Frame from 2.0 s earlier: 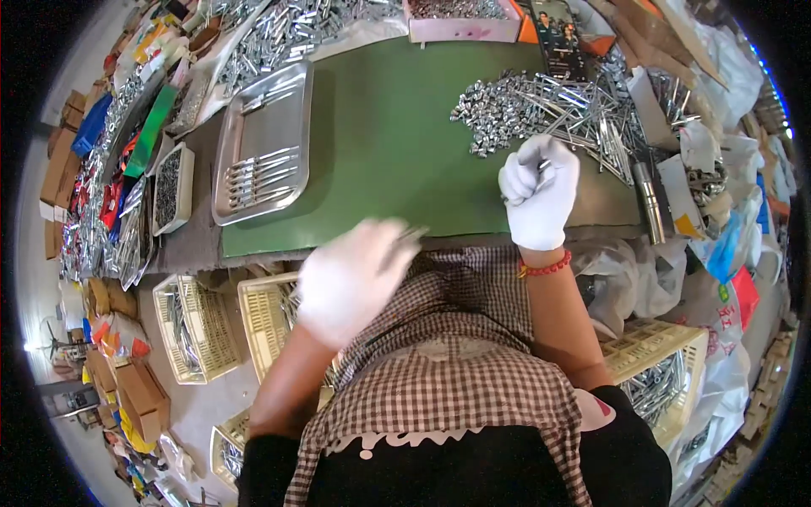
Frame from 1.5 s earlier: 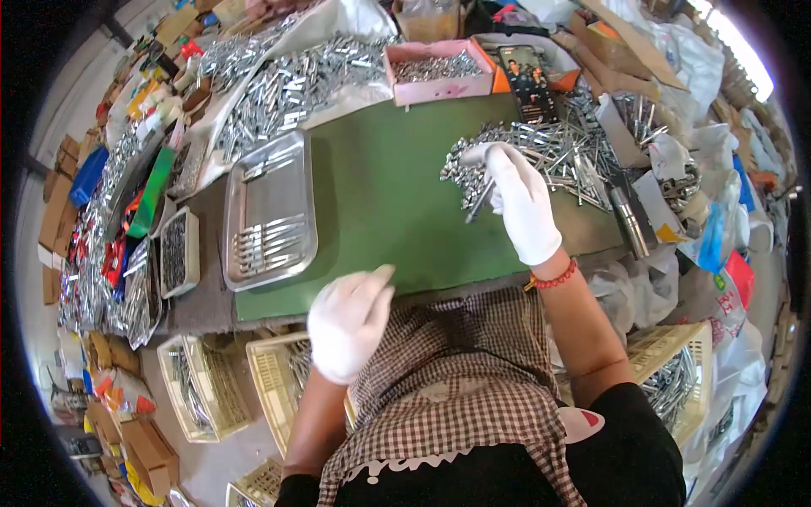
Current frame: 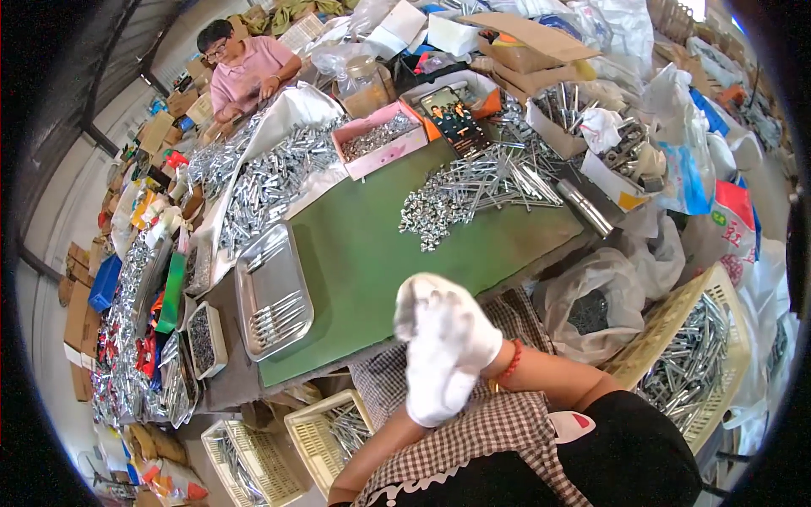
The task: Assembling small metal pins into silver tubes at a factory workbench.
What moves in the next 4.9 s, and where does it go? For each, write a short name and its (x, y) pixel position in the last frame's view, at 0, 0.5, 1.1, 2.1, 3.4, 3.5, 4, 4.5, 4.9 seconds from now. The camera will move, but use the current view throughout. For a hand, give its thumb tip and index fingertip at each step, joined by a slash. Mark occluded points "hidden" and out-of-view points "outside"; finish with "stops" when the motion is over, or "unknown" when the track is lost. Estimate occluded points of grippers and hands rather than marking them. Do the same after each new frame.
white work glove: (437, 361) (448, 354) (517, 281) (502, 287) (502, 287) (502, 287) (502, 289) (507, 277) (498, 272)
left hand: (472, 365)/(450, 308) (484, 346)/(482, 301) (405, 399)/(403, 371) unknown
right hand: (418, 297)/(401, 304) (424, 332)/(405, 306) (532, 192)/(521, 202) (511, 204)/(500, 215) (515, 202)/(501, 214) (514, 202)/(501, 215) (526, 207)/(517, 215) (533, 299)/(536, 275) (505, 315)/(504, 314)

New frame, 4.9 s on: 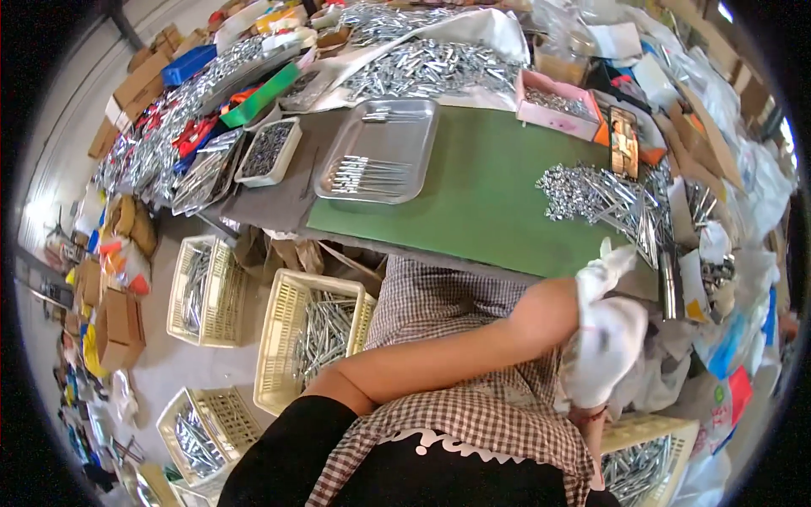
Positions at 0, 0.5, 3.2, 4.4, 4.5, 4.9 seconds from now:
white work glove: (601, 279) (553, 263) hidden hidden hidden hidden
left hand: (584, 315)/(589, 299) (575, 273)/(592, 265) (572, 363)/(578, 354) (564, 364)/(573, 361) (567, 360)/(574, 357) (607, 374)/(612, 379)
right hand: (587, 316)/(592, 312) (527, 327)/(537, 323) (629, 483)/(639, 488) (637, 488)/(635, 483) (639, 475)/(642, 470) (602, 447)/(620, 421)

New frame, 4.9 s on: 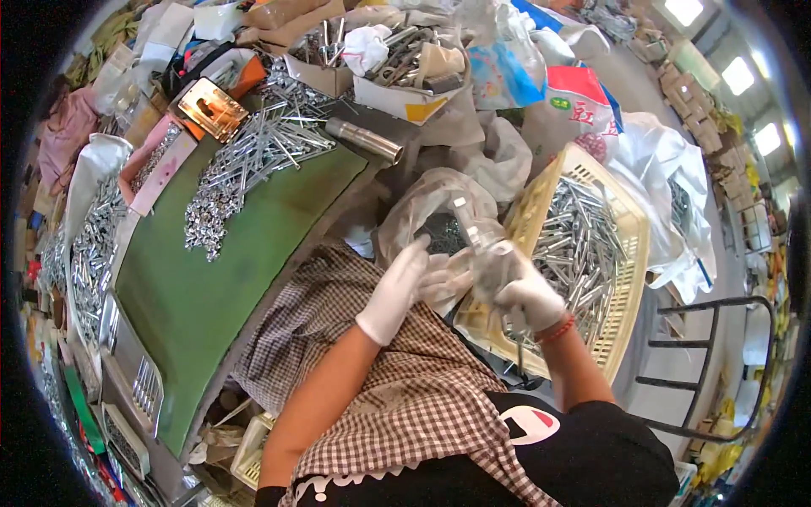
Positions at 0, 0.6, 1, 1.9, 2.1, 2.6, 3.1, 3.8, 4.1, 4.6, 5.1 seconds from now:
bunch of silver tubes: (484, 251) (417, 286) (401, 285) (378, 297) (400, 330) (398, 313) (394, 306) (395, 307) (392, 312) (388, 314) (396, 316)
left hand: (420, 255)/(435, 245) (407, 270)/(409, 263) (383, 274)/(391, 271) (361, 271)/(375, 273) (390, 293)/(402, 285) (387, 289)/(402, 282) (389, 290)/(403, 281) (392, 287)/(406, 282) (390, 290)/(403, 284) (380, 289)/(391, 292) (387, 292)/(400, 285)
right hand: (505, 296)/(489, 259) (423, 293)/(412, 256) (426, 281)/(420, 230) (451, 255)/(445, 241) (399, 319)/(376, 311) (389, 275)/(379, 254) (557, 239)/(565, 228) (555, 261)/(554, 239) (567, 256)/(565, 251) (564, 240)/(566, 235) (556, 252)/(555, 246)

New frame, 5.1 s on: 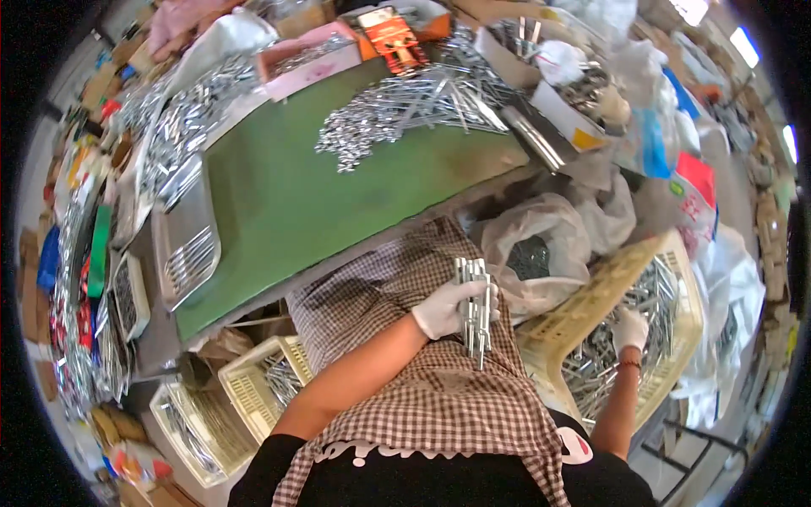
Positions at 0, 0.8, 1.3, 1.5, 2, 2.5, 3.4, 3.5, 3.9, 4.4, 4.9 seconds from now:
bunch of silver tubes: (475, 308) (479, 306) (478, 306) (469, 300) (413, 277) (279, 207) (275, 259) (271, 259) (262, 259) (258, 269) (244, 263)
metal pin with thick head: (190, 246) (190, 246) (190, 246) (190, 246) (190, 246) (190, 246) (190, 246) (190, 246) (187, 246) (119, 186) (155, 216)
left hand: (479, 283)/(492, 282) (489, 282)/(500, 284) (474, 270)/(492, 271) (473, 270)/(488, 271) (427, 266)/(411, 214) (308, 212)/(233, 172) (271, 274)/(234, 250) (272, 275)/(232, 249) (266, 274)/(219, 249) (263, 280)/(212, 256) (249, 276)/(203, 262)
right hand: (618, 316)/(620, 311) (642, 317)/(638, 323) (514, 319)/(511, 309) (473, 345)/(472, 332) (462, 274)/(447, 232) (275, 243)/(247, 192) (191, 239)/(180, 231) (192, 237)/(180, 232) (191, 236)/(181, 231) (114, 172)/(105, 148) (172, 225)/(145, 205)

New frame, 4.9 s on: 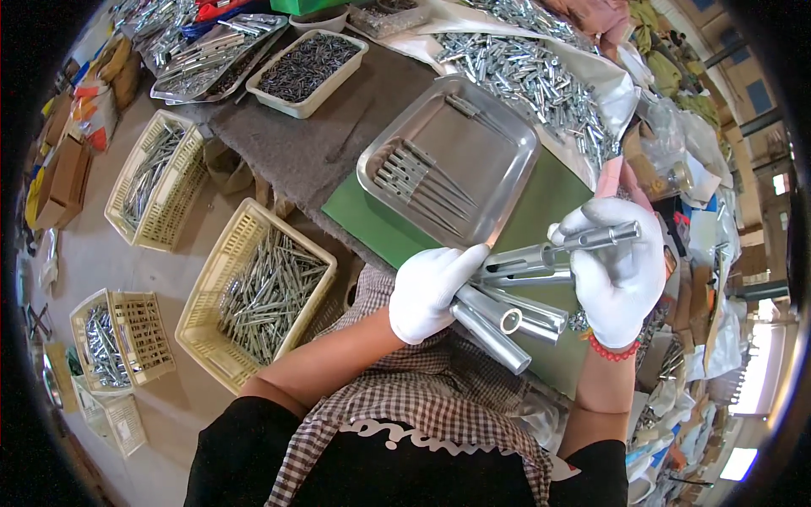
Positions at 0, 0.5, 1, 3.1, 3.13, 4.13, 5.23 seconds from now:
bunch of silver tubes: (507, 304) (505, 306) (509, 311) (491, 307) (491, 307) (496, 308) (485, 291)
metal pin with thick head: (436, 170) (436, 170) (436, 170) (593, 265) (593, 267) (597, 258) hidden
left hand: (479, 295)/(485, 244) (480, 296)/(484, 245) (481, 310)/(483, 248) (465, 301)/(462, 251) (464, 301)/(462, 251) (470, 304)/(467, 249) (464, 296)/(456, 241)
right hand: (567, 252)/(587, 208) (557, 258)/(574, 222) (520, 247)/(499, 197) (577, 271)/(636, 199) (576, 273)/(636, 203) (577, 267)/(626, 200) (469, 122)/(473, 108)

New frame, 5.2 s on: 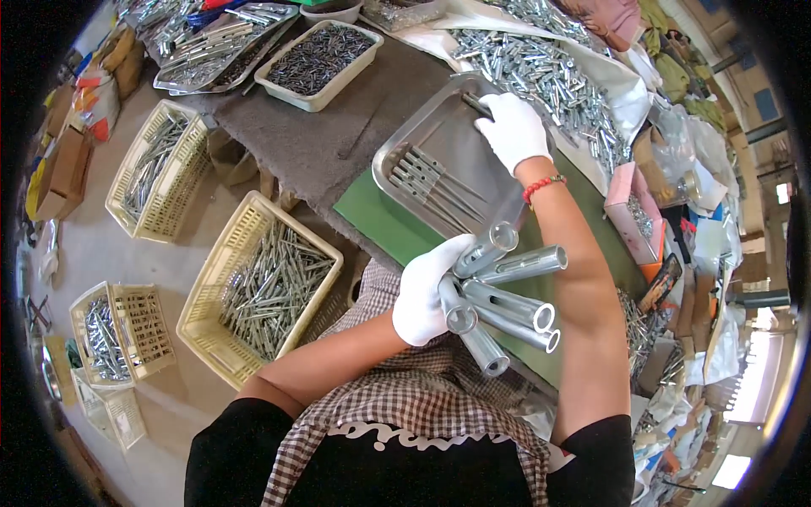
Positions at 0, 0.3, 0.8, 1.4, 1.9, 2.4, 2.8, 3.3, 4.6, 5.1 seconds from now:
bunch of silver tubes: (497, 294) (496, 292) (503, 285) (509, 292) (511, 296) (515, 300) (513, 296) (498, 285) (507, 271) (515, 275)
metal pin with thick head: (482, 109) (474, 113) (484, 148) (455, 143) (459, 153) stops
metal pin with thick head: (492, 112) (492, 112) (492, 112) (492, 112) (492, 112) (481, 125) (472, 114) (627, 205) (571, 321) hidden
left hand: (476, 298)/(469, 243) (473, 295)/(468, 241) (480, 291)/(477, 234) (486, 298)/(479, 236) (484, 297)/(484, 238) (481, 299)/(485, 241) (483, 295)/(488, 238) (482, 287)/(474, 233) (492, 276)/(488, 224) (485, 280)/(484, 222)
right hand: (482, 121)/(487, 106) (481, 118)/(481, 100) (483, 152)/(472, 136) (452, 155)/(447, 135) (502, 115)/(495, 99) (487, 109)/(485, 100) (481, 115)/(483, 103) (610, 151)/(601, 125) (519, 301)/(557, 213) (605, 164)/(585, 138)

